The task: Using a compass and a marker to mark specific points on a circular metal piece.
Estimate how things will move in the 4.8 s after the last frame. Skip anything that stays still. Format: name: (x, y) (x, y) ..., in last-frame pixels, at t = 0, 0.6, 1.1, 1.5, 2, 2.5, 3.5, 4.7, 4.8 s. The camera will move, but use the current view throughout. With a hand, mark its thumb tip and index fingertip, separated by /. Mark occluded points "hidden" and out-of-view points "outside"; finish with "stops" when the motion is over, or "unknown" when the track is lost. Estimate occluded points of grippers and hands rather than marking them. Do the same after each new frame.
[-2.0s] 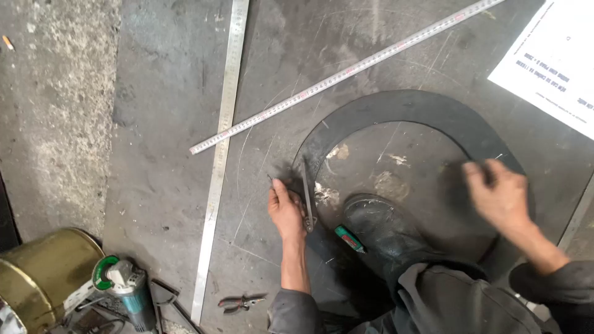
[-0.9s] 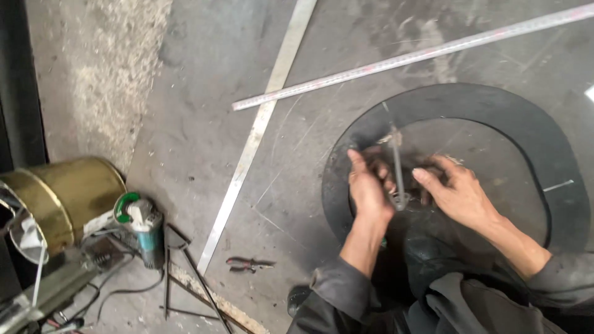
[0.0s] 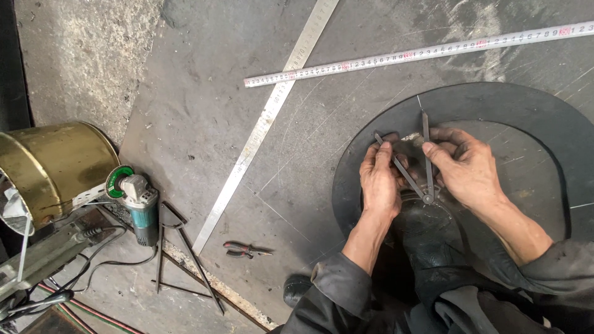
small metal divider compass: (415, 183) (418, 184) (417, 181) (423, 178) (424, 180) (426, 164) (431, 162) (422, 165) (423, 165)
left hand: (387, 144)/(396, 138) (387, 144)/(398, 137) (387, 144)/(397, 139) (390, 143)/(398, 141) (385, 145)/(398, 148) (392, 169)/(409, 146) (398, 178)/(413, 153) (401, 184)/(409, 164) (401, 184)/(409, 164)
right hand: (427, 147)/(431, 136) (429, 145)/(431, 135) (427, 143)/(428, 133) (429, 139)/(433, 128) (428, 138)/(432, 124) (423, 128)/(424, 122) (372, 251)/(369, 238) (431, 98)/(445, 90) (430, 98)/(445, 90)

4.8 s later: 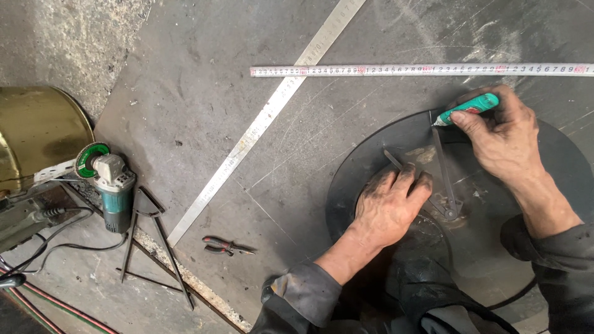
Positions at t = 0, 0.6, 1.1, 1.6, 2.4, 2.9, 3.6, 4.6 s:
small metal divider compass: (441, 181) (443, 181) (442, 183) (440, 184) (440, 184) (439, 183) (436, 194) (427, 192)
green marker pen: (469, 109) (464, 110) (461, 112) (468, 110) (465, 112) (473, 110) (533, 97) (533, 97)
left hand: (415, 197)/(427, 178) (415, 197)/(427, 178) (414, 198)/(426, 179) (410, 197)/(423, 178) (411, 197)/(423, 178) (410, 196)/(422, 177) (414, 189)/(432, 168) (396, 154)/(397, 152)
right hand: (455, 113)/(470, 107) (452, 115)/(465, 107) (447, 117)/(464, 111) (456, 114)/(469, 111) (453, 115)/(466, 112) (466, 116)/(479, 114) (444, 164)/(444, 149) (441, 161)/(443, 146)

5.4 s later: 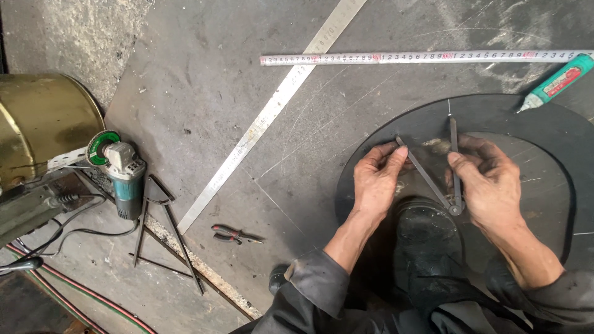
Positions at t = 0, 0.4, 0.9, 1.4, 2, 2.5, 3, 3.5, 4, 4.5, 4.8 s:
small metal divider compass: (435, 187) (437, 188) (440, 185) (445, 185) (442, 183) (437, 186) (429, 189) (427, 188) (424, 187) stops
green marker pen: (559, 82) (559, 82) (559, 82) (559, 82) (559, 82) (559, 82) (527, 106) (419, 120) (415, 125) stops
right hand: (452, 156)/(456, 140) (454, 156)/(458, 141) (455, 151)/(461, 138) (457, 150)/(462, 138) (455, 151)/(460, 139) (470, 145)/(485, 131) (520, 104)/(510, 107) (407, 133)/(417, 114) (405, 138)/(412, 117) stops

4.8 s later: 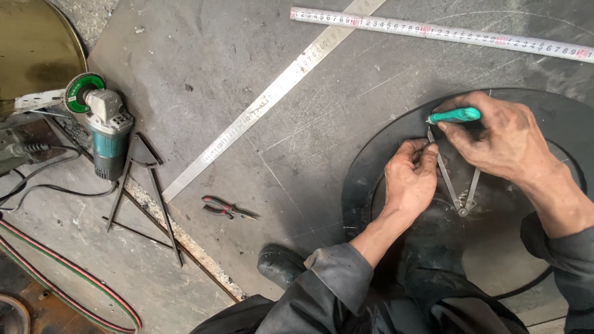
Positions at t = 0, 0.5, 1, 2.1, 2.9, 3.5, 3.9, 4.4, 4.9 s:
small metal divider compass: (450, 186) (446, 190) (439, 192) (438, 191) (433, 184) (436, 184) (436, 184) (443, 183) (449, 182)
green marker pen: (455, 116) (510, 108) (470, 110) (467, 109) (542, 131) stops
left hand: (435, 146)/(430, 145) (424, 152)/(428, 150) (417, 154)/(422, 154) (417, 155)/(422, 155) (398, 152)/(406, 154) (399, 150)/(406, 153) (399, 151)/(406, 153) (403, 150)/(409, 151) (404, 151)/(415, 154)
right hand: (443, 128)/(456, 108) (488, 112)/(514, 102) (454, 116)/(473, 105) (451, 114)/(471, 105) (468, 153)/(489, 138) (445, 149)/(453, 139) (445, 147)/(453, 137) (448, 145)/(456, 138) (447, 140)/(453, 140)

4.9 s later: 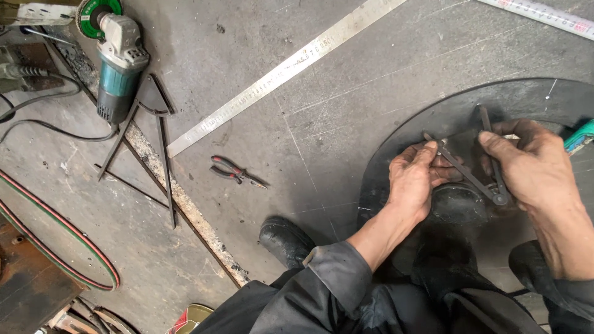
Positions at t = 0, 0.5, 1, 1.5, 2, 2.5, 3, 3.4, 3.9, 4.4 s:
small metal divider compass: (474, 179) (479, 178) (468, 181) (472, 180) (472, 181) (476, 185) (452, 199) stops
green marker pen: (580, 138) (580, 138) (532, 130) (464, 123) (462, 123) (522, 115) (572, 141) stops
left hand: (432, 142)/(441, 147) (435, 142)/(444, 147) (436, 140)/(443, 142) (440, 140)/(447, 142) (441, 139)/(448, 140) (442, 144)/(451, 144) (411, 169)/(422, 170) stops
right hand: (482, 135)/(486, 136) (562, 139)/(562, 147) (509, 139)/(524, 130) (451, 132)/(465, 121) (449, 131)/(464, 121) (498, 123)/(519, 107) (500, 173)/(519, 161) (462, 177)/(470, 164) stops

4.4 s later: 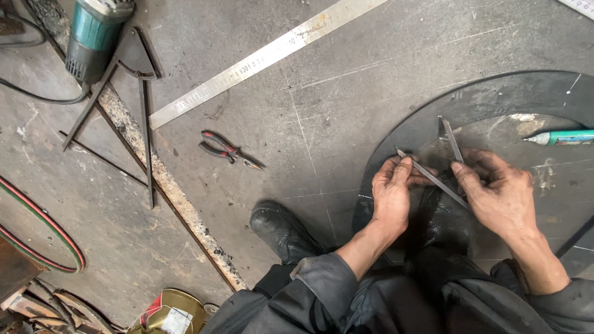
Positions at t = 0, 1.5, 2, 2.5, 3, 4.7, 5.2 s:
small metal divider compass: (445, 187) (447, 186) (448, 185) (448, 186) (448, 188) (308, 147) (307, 147)
green marker pen: (564, 137) (564, 137) (564, 137) (564, 137) (564, 137) (546, 126) (435, 150)
left hand: (405, 158)/(416, 161) (408, 159)/(419, 161) (409, 158)/(421, 159) (410, 158)/(421, 160) (409, 158)/(421, 160) (279, 119)/(293, 115) (283, 117)/(297, 114)
right hand: (457, 168)/(465, 156) (459, 164)/(468, 153) (459, 164)/(469, 153) (459, 164)/(468, 155) (460, 164)/(469, 155) (556, 141)/(539, 140) (418, 150)/(428, 144)

